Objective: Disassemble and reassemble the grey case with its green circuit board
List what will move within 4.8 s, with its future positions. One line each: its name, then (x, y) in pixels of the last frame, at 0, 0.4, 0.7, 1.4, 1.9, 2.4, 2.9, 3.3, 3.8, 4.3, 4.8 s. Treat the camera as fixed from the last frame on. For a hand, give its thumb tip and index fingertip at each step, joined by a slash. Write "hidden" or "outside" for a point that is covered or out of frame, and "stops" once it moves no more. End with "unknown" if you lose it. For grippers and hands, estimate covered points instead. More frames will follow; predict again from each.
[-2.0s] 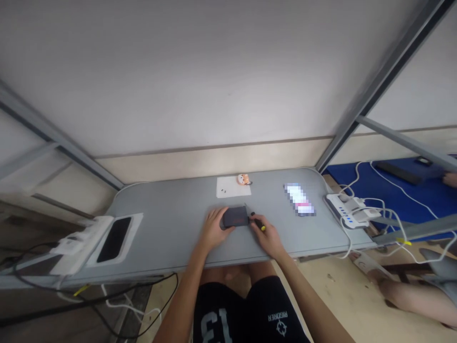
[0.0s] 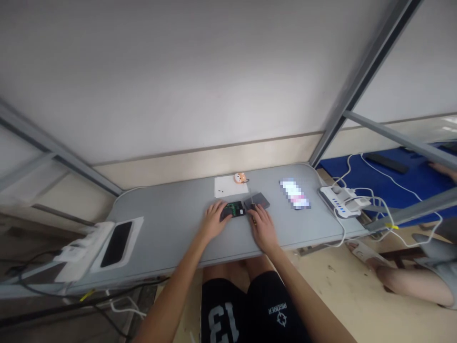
black and yellow screwdriver: (253, 215) (252, 210) (251, 197) (242, 191) (237, 191) (229, 187) stops
right hand: (253, 219)/(248, 212) (250, 212)/(248, 206) (246, 194)/(243, 199) (235, 185)/(236, 194) (231, 187)/(234, 195) (225, 188)/(225, 185) (233, 178)/(231, 181) stops

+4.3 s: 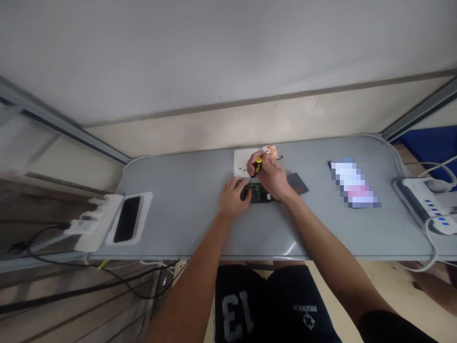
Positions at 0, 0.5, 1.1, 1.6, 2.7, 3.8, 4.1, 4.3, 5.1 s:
right hand: (265, 154)/(254, 163) (268, 152)/(257, 162) (273, 149)/(260, 157) (272, 150)/(261, 155) (274, 150)/(264, 157) (271, 151)/(265, 158) (271, 151)/(259, 158) (265, 156)/(262, 159) (269, 152)/(262, 158)

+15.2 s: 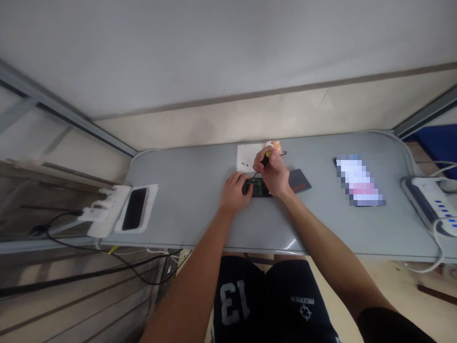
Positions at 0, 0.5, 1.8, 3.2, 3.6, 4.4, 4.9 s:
black and yellow screwdriver: (264, 163) (265, 162) (267, 160) (333, 211) (329, 209) (322, 206) (293, 206)
green circuit board: (261, 188) (261, 188) (261, 188) (261, 188) (265, 185) (269, 220) (270, 214)
left hand: (251, 185)/(252, 180) (251, 185)/(252, 179) (250, 184)/(252, 180) (268, 181)/(267, 169) (268, 193)/(271, 176) (271, 231)/(276, 209) (267, 214)/(273, 200)
right hand: (274, 149)/(264, 161) (276, 149)/(265, 161) (283, 142)/(270, 156) (351, 206)/(353, 209) (347, 204)/(346, 205) (328, 205)/(335, 200) (292, 213)/(290, 204)

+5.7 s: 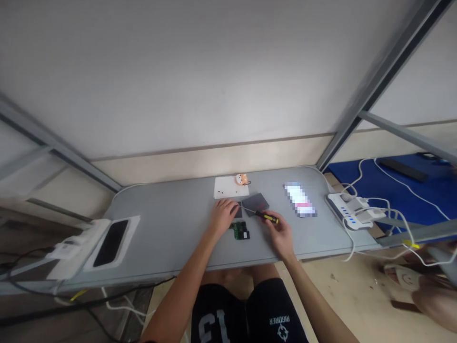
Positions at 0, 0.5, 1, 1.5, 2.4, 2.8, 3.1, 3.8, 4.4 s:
black and yellow screwdriver: (264, 215) (276, 217) (275, 228) (266, 208) (272, 225) (270, 225) (269, 218) (268, 218) (265, 215)
grey case base: (235, 211) (231, 210) (231, 210) (228, 212) (225, 210) stops
left hand: (238, 207)/(238, 206) (234, 192)/(235, 193) (221, 220)/(224, 213) (220, 218)/(221, 215) (219, 218)/(218, 217) (217, 217)/(216, 209) (208, 209)/(210, 201) (215, 207)/(218, 201) (217, 206)/(216, 201)
right hand: (267, 220)/(267, 214) (286, 223)/(284, 217) (287, 237)/(286, 230) (279, 206)/(276, 204) (275, 205)/(271, 203) (266, 206)/(266, 199) (260, 205)/(263, 201) (257, 209)/(259, 203) (255, 209)/(257, 206)

